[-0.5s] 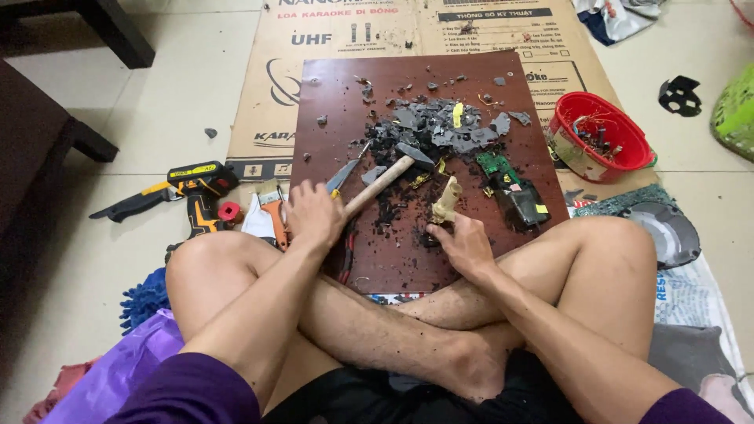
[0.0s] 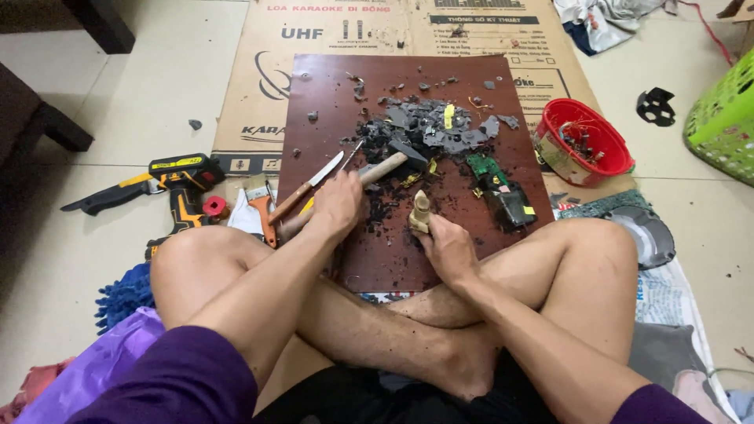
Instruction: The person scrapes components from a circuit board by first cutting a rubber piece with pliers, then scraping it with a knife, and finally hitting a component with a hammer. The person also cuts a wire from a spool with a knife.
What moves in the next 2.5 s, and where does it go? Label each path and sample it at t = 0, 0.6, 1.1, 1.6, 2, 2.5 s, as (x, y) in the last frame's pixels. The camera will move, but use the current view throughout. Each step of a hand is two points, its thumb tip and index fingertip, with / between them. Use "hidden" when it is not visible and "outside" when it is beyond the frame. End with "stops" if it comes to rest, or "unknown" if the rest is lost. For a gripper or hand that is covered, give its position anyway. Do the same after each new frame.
hammer with wooden handle: (377, 172) (395, 181) (411, 196) (419, 203) (418, 173) (411, 181)
left hand: (356, 198)/(351, 188) (401, 240)/(395, 226) (404, 258)/(396, 261) (414, 246)/(402, 259) (414, 230)/(404, 243) (411, 227)/(396, 238)

